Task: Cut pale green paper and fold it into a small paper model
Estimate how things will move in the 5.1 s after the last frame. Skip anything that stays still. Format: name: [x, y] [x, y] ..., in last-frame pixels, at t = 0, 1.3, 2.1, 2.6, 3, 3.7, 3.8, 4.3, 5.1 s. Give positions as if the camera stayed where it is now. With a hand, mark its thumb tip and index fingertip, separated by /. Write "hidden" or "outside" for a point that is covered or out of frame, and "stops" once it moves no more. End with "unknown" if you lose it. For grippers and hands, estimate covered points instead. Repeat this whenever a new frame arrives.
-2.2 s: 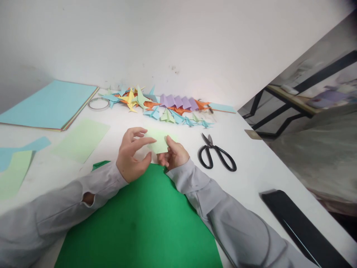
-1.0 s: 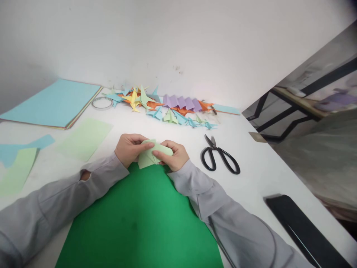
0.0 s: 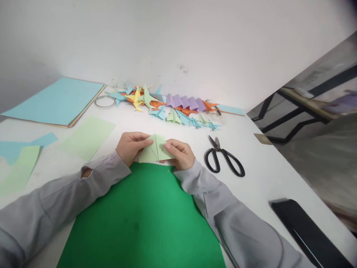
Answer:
pale green folded paper model: [156, 150] [157, 158] [160, 154] [159, 147] [158, 147] [158, 154] [159, 155] stops
left hand: [157, 143]/[154, 139] [156, 145]/[158, 142] [156, 152]/[159, 144] [156, 144]/[155, 138] [158, 146]/[155, 137] [158, 145]/[155, 144] [159, 144]/[155, 146] [159, 148]/[153, 148] [160, 149]/[152, 146]
right hand: [163, 143]/[162, 148] [161, 145]/[163, 151] [165, 143]/[168, 143] [163, 147]/[165, 140] [162, 147]/[164, 141] [161, 144]/[164, 146] stops

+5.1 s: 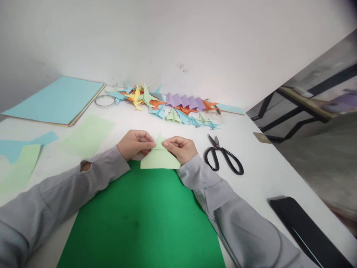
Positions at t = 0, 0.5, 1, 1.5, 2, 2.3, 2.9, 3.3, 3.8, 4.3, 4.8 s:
pale green folded paper model: [160, 156] [159, 156] [160, 156] [159, 156] [159, 157] [158, 158] [158, 159] [158, 163] [158, 166] [162, 151] [164, 142]
left hand: [160, 147]/[152, 144] [161, 150]/[153, 144] [162, 152]/[151, 144] [160, 151]/[151, 144] [161, 153]/[151, 145] [162, 149]/[154, 142] [163, 152]/[150, 152] [162, 155]/[152, 156] [161, 157]/[150, 158] [162, 142]/[156, 145] [158, 137]/[152, 144]
right hand: [161, 144]/[164, 145] [160, 144]/[164, 146] [161, 143]/[164, 145] [159, 148]/[162, 144] [158, 147]/[160, 148] [159, 146]/[161, 147] [157, 148]/[161, 148] [154, 151]/[163, 154] [157, 144]/[163, 151] [183, 126]/[167, 137] [158, 144]/[158, 141]

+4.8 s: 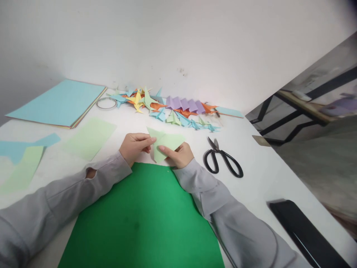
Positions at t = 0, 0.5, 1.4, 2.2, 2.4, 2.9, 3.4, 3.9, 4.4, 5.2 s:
pale green folded paper model: [165, 144] [170, 150] [166, 151] [165, 147] [161, 139] [162, 137] [163, 148] [165, 147] [166, 143] [166, 144]
left hand: [159, 140]/[153, 147] [164, 150]/[159, 146] [165, 152]/[158, 153] [165, 154]/[157, 147] [159, 140]/[154, 138] [163, 146]/[155, 148] [164, 157]/[163, 155] [165, 157]/[163, 156] [166, 153]/[161, 156] [165, 153]/[155, 155]
right hand: [159, 146]/[159, 144] [159, 151]/[160, 148] [154, 159]/[161, 158] [153, 158]/[157, 154] [153, 156]/[158, 152] [159, 146]/[166, 150] [160, 151]/[165, 167] [162, 149]/[165, 165] [165, 143]/[171, 163] [161, 146]/[163, 161]

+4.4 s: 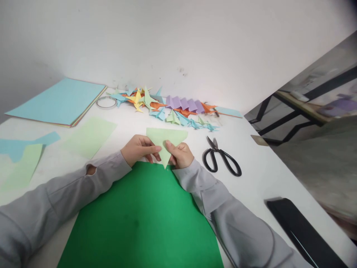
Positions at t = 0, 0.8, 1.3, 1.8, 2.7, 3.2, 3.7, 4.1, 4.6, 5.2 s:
pale green folded paper model: [166, 141] [166, 143] [166, 141] [167, 139] [166, 139] [162, 138] [167, 145] [167, 148] stops
left hand: [166, 152]/[161, 154] [165, 151]/[155, 154] [162, 143]/[152, 147] [161, 142]/[156, 147] [162, 143]/[158, 142] [156, 141]/[157, 131] [159, 146]/[156, 139] [159, 146]/[160, 139] stops
right hand: [165, 141]/[170, 162] [161, 145]/[163, 159] [161, 144]/[163, 161] [161, 144]/[161, 160] [158, 145]/[160, 160] [180, 132]/[172, 145] [161, 147]/[161, 143] stops

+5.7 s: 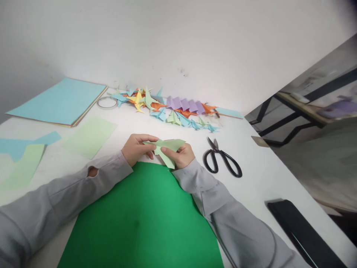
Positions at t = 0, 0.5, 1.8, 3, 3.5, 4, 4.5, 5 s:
left hand: [158, 147]/[159, 141] [160, 148]/[161, 143] [164, 157]/[163, 141] [165, 147]/[159, 146] [165, 148]/[159, 151] [165, 149]/[160, 149] [164, 151]/[158, 151] [162, 149]/[157, 150]
right hand: [161, 148]/[160, 144] [161, 145]/[160, 145] [163, 143]/[163, 147] [161, 149]/[165, 144] [161, 149]/[163, 150] [161, 148]/[162, 149] [161, 148]/[161, 150] [167, 142]/[160, 149]

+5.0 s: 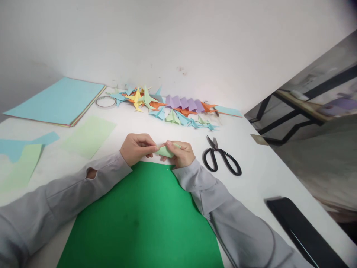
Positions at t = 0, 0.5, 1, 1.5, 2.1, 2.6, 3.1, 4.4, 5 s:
pale green folded paper model: [165, 151] [168, 150] [165, 151] [165, 151] [168, 148] [166, 147] [164, 145] [160, 161] [161, 163]
left hand: [161, 149]/[156, 150] [162, 150]/[156, 150] [162, 149]/[156, 150] [162, 149]/[156, 150] [162, 148]/[156, 149] [165, 150]/[159, 150] [160, 142]/[155, 146] [165, 150]/[155, 155] [160, 139]/[160, 152]
right hand: [166, 141]/[159, 148] [158, 149]/[159, 149] [161, 145]/[160, 149] [168, 139]/[158, 148] [157, 150]/[159, 149] [158, 149]/[159, 149] [158, 149]/[160, 151] [151, 158]/[153, 164] [153, 157]/[153, 164]

